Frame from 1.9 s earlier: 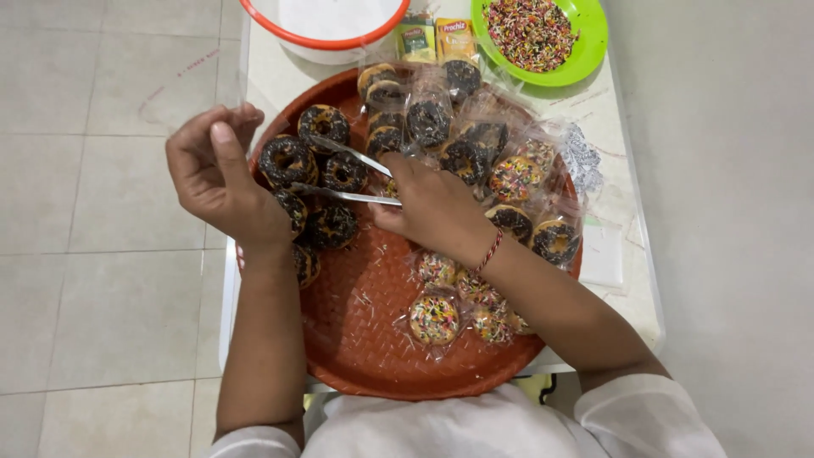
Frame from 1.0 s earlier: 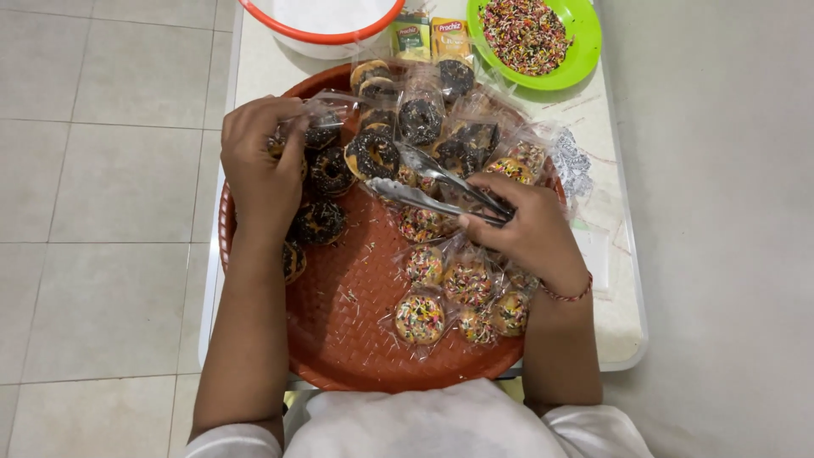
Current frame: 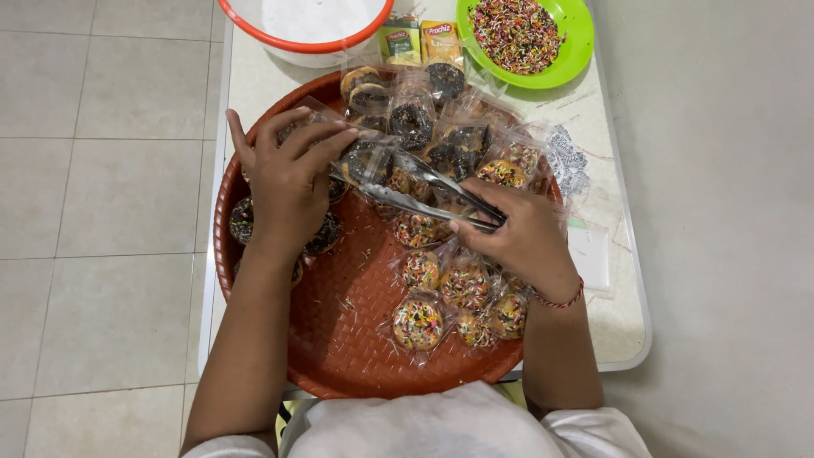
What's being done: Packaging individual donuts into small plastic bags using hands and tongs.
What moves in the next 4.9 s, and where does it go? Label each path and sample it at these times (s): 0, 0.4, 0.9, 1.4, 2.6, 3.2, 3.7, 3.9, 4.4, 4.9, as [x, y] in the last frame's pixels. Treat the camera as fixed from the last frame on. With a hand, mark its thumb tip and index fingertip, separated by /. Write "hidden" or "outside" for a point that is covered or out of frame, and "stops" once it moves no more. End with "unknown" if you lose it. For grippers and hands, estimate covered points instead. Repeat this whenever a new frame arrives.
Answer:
metal tongs: [426, 193] [424, 187] [423, 185] [415, 181] [408, 187] [405, 246] stops
chocolate donut: [366, 162] [370, 153] [364, 137] [355, 138] [280, 122] [393, 21] [421, 49] [411, 60] [422, 52] [439, 69]
small clear plastic bag: [346, 148] [363, 146] [347, 139] [353, 139] [298, 130] [386, 23] [420, 55] [410, 66] [421, 60] [439, 73]
left hand: [332, 146]/[356, 132] [341, 175]/[379, 139] [324, 137]/[284, 108] [347, 151]/[328, 122] [298, 134]/[273, 125] [377, 39]/[362, 3] [408, 30]/[429, 27] [412, 37]/[419, 43] [422, 19]/[441, 33] [437, 33]/[455, 51]
right hand: [459, 225]/[463, 184] [455, 220]/[462, 180] [445, 212]/[457, 170] [439, 214]/[451, 167] [445, 220]/[445, 185] [424, 265]/[417, 226] stops

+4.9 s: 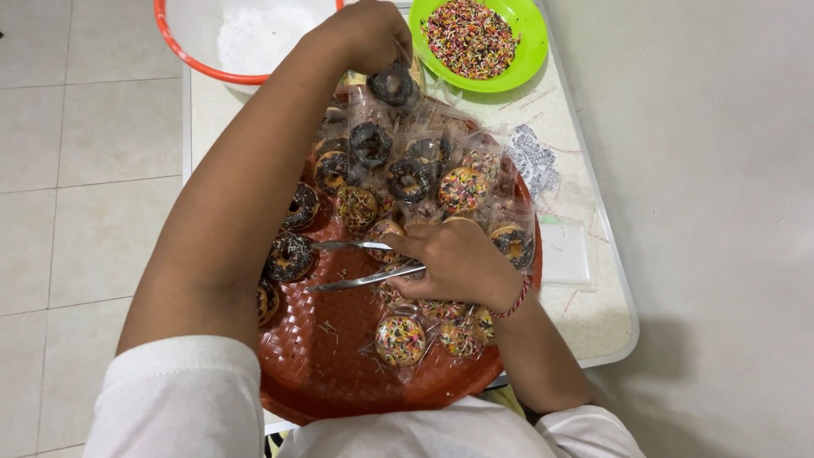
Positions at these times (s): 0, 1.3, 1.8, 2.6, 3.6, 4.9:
metal tongs: [378, 261] [380, 259] [384, 273] [382, 294] stops
chocolate donut: [393, 83] [382, 98] [371, 91] stops
small clear plastic bag: [393, 87] [381, 101] [369, 86] stops
small clear plastic bag: hidden hidden hidden hidden [566, 205] [383, 199]
left hand: [385, 48]/[406, 63] [372, 73]/[393, 40] [357, 107]/[358, 49] [310, 159]/[320, 142] [329, 169]/[339, 163] [384, 208]/[379, 191]
right hand: [392, 282]/[386, 237] [395, 282]/[389, 236] [395, 288]/[389, 252] [443, 276]/[436, 216] [586, 225]/[587, 205] [382, 236]/[382, 207]

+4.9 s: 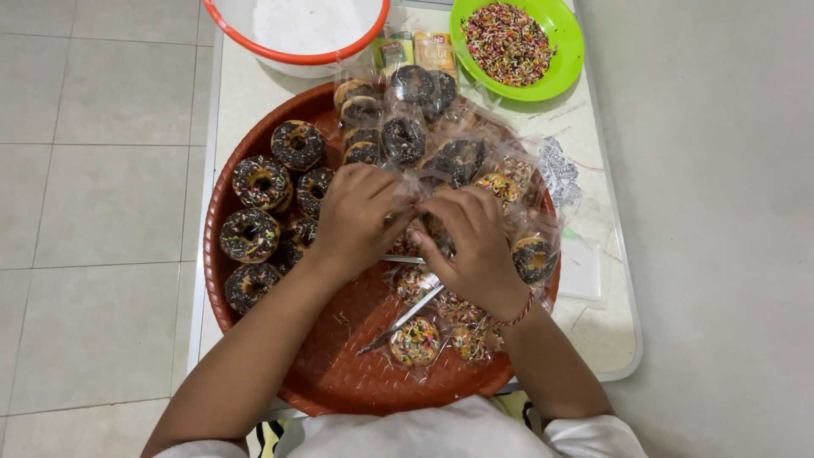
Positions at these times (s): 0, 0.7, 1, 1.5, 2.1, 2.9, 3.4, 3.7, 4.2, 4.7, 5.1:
metal tongs: [407, 282] [407, 282] [407, 282] [407, 282] [407, 282] [388, 284] [387, 264] [374, 256] [365, 259] [423, 220] [425, 221]
chocolate donut: [301, 242] [301, 242] [301, 242] [301, 242] [301, 242] [301, 242] [301, 242] [301, 242] [301, 242] [361, 174] [353, 182]
small clear plastic bag: [417, 197] [432, 164] [422, 161] [433, 171] [414, 201] [259, 142] [253, 148] [260, 149] [260, 151] [279, 149] [295, 155]
left hand: [415, 207]/[413, 189] [427, 211]/[447, 173] [430, 212]/[449, 183] [444, 220]/[461, 199] [390, 186]/[377, 128] [227, 134]/[201, 114] [218, 140]/[194, 120] [227, 139]/[203, 120] [231, 136]/[213, 118] [247, 134]/[232, 114] [268, 138]/[253, 116]
right hand: [414, 234]/[416, 206] [422, 229]/[418, 199] [422, 228]/[421, 203] [414, 230]/[422, 215] [401, 251]/[403, 204] [413, 325]/[377, 245] [404, 292]/[394, 227] [387, 282]/[396, 232] [380, 285]/[384, 238] [440, 248]/[453, 203] [439, 253]/[451, 208]

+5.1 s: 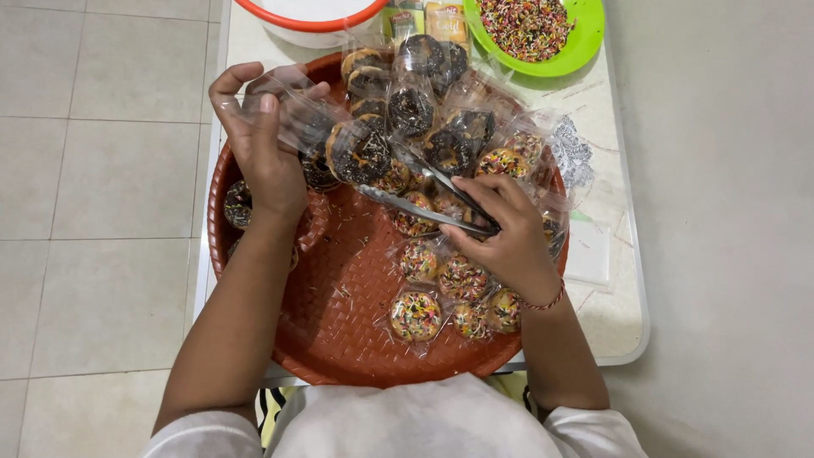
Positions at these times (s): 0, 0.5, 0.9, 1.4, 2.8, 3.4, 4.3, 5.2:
metal tongs: [430, 191] [426, 187] [428, 181] [436, 179] [439, 178] [443, 183] [406, 270] [417, 264]
chocolate donut: [359, 151] [364, 139] [382, 124] [382, 120] [369, 112] [371, 116] [366, 101] [439, 77]
small clear plastic bag: [299, 117] [330, 117] [354, 114] [364, 105] [373, 109] [381, 116] [361, 93] [439, 74]
left hand: [271, 97]/[256, 74] [315, 106]/[290, 63] [347, 114]/[307, 74] [371, 131]/[320, 80] [370, 132]/[318, 80] [380, 145]/[341, 91] [359, 95]/[339, 60] unknown
right hand: [444, 226]/[458, 179] [444, 224]/[461, 177] [446, 211]/[470, 170] [447, 209]/[473, 169] [453, 206]/[475, 173] [452, 208]/[476, 175] [427, 309]/[402, 244] [420, 258]/[420, 224]

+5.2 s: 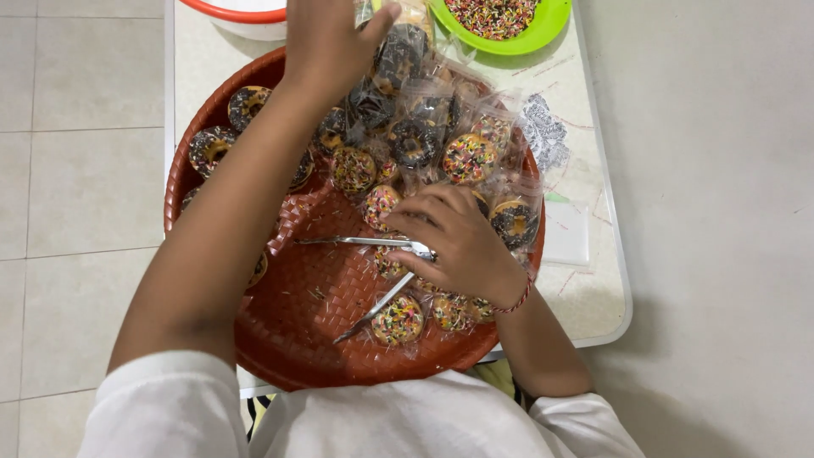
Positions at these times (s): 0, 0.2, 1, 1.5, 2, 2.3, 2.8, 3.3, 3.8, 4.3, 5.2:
pack of plastic bags: [567, 234] [567, 234] [567, 234] [567, 234] [567, 234] [567, 234] [567, 234] [567, 234] [564, 236] [565, 229] [599, 255]
right hand: [387, 256]/[385, 220] [415, 232]/[413, 211] [553, 224]/[556, 214] [549, 220]/[564, 206] [560, 213]/[559, 208] [587, 203]/[589, 195] [566, 232]/[567, 212] [564, 227]/[560, 217] [555, 216]/[574, 196] [547, 254]/[562, 211] [624, 228]/[629, 220]

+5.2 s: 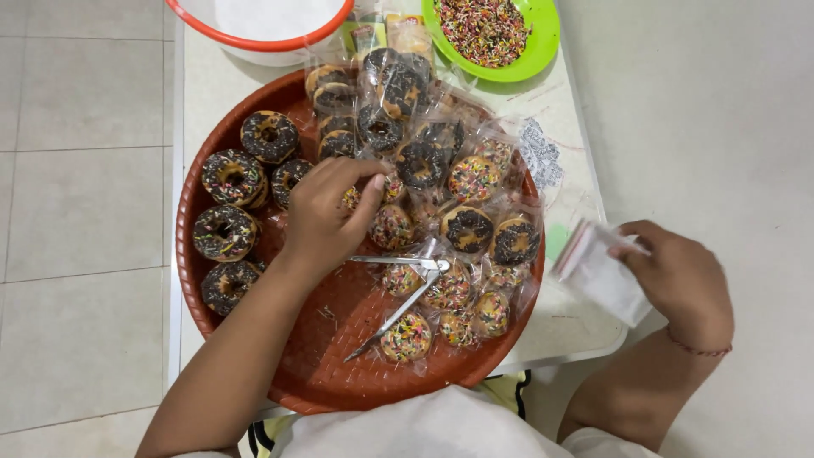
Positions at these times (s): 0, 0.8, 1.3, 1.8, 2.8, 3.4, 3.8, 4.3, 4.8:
pack of plastic bags: [604, 271] [461, 171] [444, 176] [451, 180] [448, 185] [345, 123] [417, 196] [411, 195] [401, 183]
left hand: [381, 178]/[387, 170] [459, 207]/[448, 157] [428, 198]/[420, 173] [429, 195]/[413, 179] [428, 204]/[431, 181] [332, 134]/[326, 106] [398, 203]/[411, 168] [386, 193]/[398, 173] [358, 142]/[367, 144]
right hand: [621, 244]/[625, 236] [491, 165]/[506, 150] [478, 169]/[485, 191] [495, 182]/[485, 192] [459, 225]/[489, 185] [476, 215]/[494, 178] [462, 210]/[454, 171] [487, 173]/[497, 168] [527, 169]/[500, 175]

